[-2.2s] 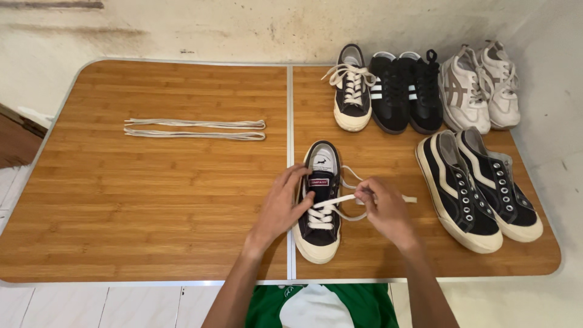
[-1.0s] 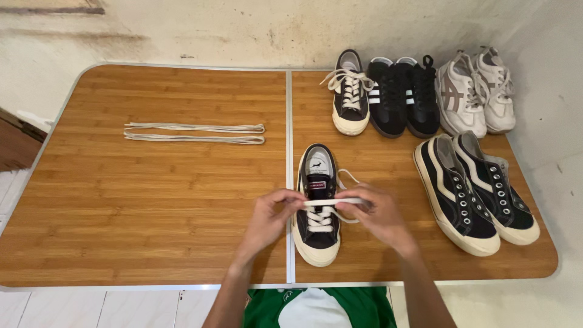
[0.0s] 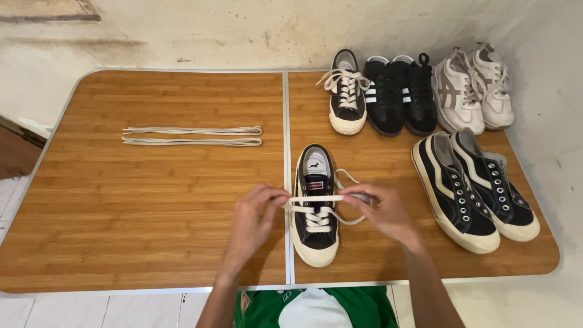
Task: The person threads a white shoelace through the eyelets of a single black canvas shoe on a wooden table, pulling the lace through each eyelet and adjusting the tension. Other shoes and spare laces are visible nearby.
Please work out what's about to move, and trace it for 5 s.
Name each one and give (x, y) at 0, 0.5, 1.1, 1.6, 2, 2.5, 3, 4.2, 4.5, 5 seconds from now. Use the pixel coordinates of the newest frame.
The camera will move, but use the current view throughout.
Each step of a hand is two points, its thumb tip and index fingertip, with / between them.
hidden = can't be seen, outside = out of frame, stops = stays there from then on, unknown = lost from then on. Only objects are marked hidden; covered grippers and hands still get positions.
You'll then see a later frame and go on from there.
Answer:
white shoelace: (321, 203) (314, 203) (319, 213) (326, 216) (320, 213) (313, 213) (312, 214) (316, 217) stops
left hand: (285, 200)/(290, 196) (246, 191)/(250, 191) (286, 226)/(289, 219) (311, 220)/(313, 207) (316, 214)/(313, 204) (299, 211)/(299, 206) (300, 196)/(302, 192) (307, 207)/(304, 205) (308, 211)/(305, 209) (311, 208)/(310, 205)
right hand: (345, 203)/(342, 197) (367, 199)/(361, 191) (364, 189)/(366, 179) (343, 207)/(341, 198) (318, 213)/(320, 206) (318, 194)/(316, 176) (313, 185)/(313, 175) (319, 199)/(321, 182) stops

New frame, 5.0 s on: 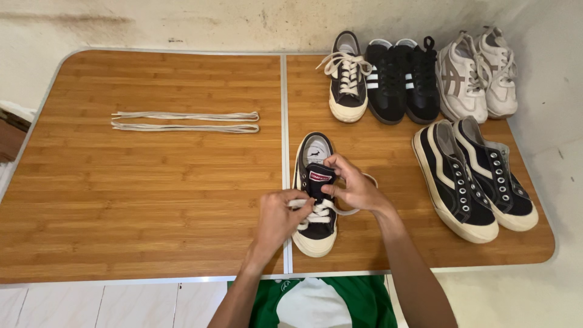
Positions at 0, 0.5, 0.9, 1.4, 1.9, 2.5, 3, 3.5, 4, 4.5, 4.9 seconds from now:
right hand: (320, 191)/(323, 172) (319, 201)/(323, 185) (321, 207)/(325, 193) (315, 203)/(322, 194) (316, 203)/(321, 194) (322, 191)/(321, 179) (322, 196)/(329, 191) (326, 198)/(324, 191) (326, 199)/(324, 191) (324, 197)/(321, 192) (320, 192)/(322, 187)

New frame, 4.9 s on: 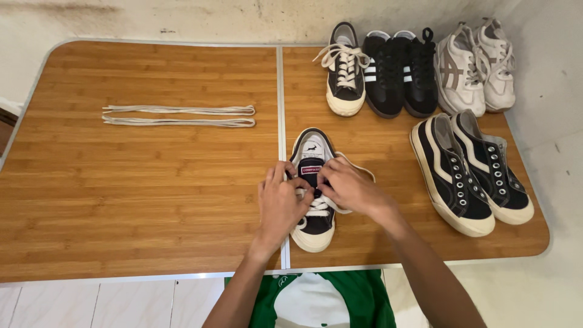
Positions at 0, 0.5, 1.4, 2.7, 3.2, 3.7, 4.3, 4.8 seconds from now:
white shoelace: (318, 206) (318, 204) (321, 205) (332, 194) (322, 204) (327, 198) stops
left hand: (311, 193)/(309, 188) (304, 190)/(306, 182) (313, 198)/(308, 193) (308, 195)/(307, 190) (308, 196)/(305, 192) (309, 191)/(305, 178) (323, 165)/(315, 170) (327, 159)/(325, 159)
right hand: (320, 188)/(323, 183) (339, 178)/(340, 179) (346, 186)/(341, 176) (398, 162)/(399, 158) (329, 198)/(328, 189) (355, 187)/(353, 180) (343, 193)/(340, 186) (338, 193)/(336, 190)

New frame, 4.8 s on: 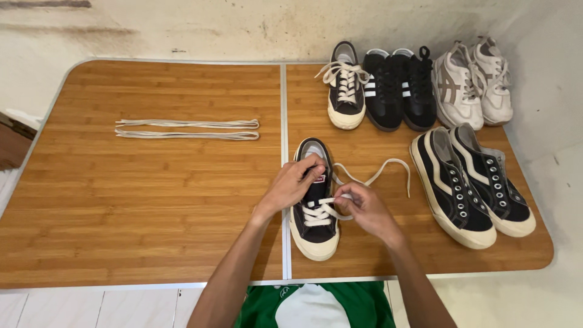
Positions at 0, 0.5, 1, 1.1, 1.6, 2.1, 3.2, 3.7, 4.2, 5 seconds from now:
left hand: (324, 168)/(323, 168) (328, 175)/(326, 173) (336, 199)/(337, 183) (334, 198)/(339, 180) (302, 214)/(308, 195) (307, 205)/(309, 199) (287, 194)/(290, 193) (268, 224)/(275, 218) (332, 204)/(334, 194) (328, 204)/(325, 192)
right hand: (336, 201)/(335, 198) (336, 199)/(335, 198) (337, 200)/(336, 193) (335, 198)/(335, 190) (357, 193)/(353, 183) (362, 185)/(359, 174) (354, 188)/(354, 180) (367, 191)/(369, 179) (339, 200)/(341, 189) (334, 209)/(329, 197)

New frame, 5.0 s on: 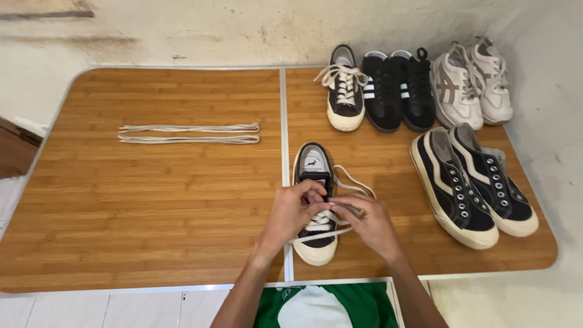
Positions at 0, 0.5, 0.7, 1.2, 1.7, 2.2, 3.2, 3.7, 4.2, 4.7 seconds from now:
white shoelace: (324, 218) (327, 217) (328, 219) (328, 219) (322, 217) (309, 207) (320, 218) (315, 211) (311, 201) (315, 213)
left hand: (329, 205)/(325, 193) (319, 203)/(320, 193) (320, 206)/(322, 195) (320, 202)/(323, 195) (313, 197)/(318, 192) (248, 174)/(249, 168) (319, 199)/(313, 194) (296, 182)/(299, 182) (229, 158)/(235, 161) (312, 198)/(300, 198)
right hand: (335, 210)/(330, 198) (341, 206)/(341, 199) (338, 207)/(336, 199) (334, 204)/(332, 191) (324, 206)/(323, 190) (326, 208)/(323, 192) (336, 217)/(333, 214) (339, 205)/(336, 205) (337, 210)/(329, 198) (328, 218)/(318, 198)

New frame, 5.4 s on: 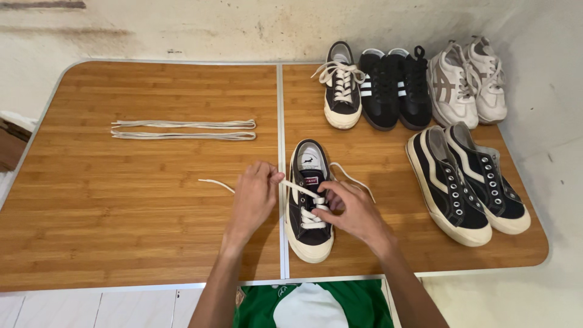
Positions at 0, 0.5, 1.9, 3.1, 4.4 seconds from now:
white shoelace: (309, 203) (310, 211) (311, 210) (312, 208) (330, 203)
left hand: (281, 173)/(275, 179) (310, 179)/(303, 165) (311, 191)/(305, 190) (317, 200)/(313, 185) (311, 201)/(318, 196)
right hand: (314, 215)/(319, 190) (319, 194)/(323, 171) (320, 195)/(322, 176) (316, 207)/(318, 184) (353, 192)/(353, 179)

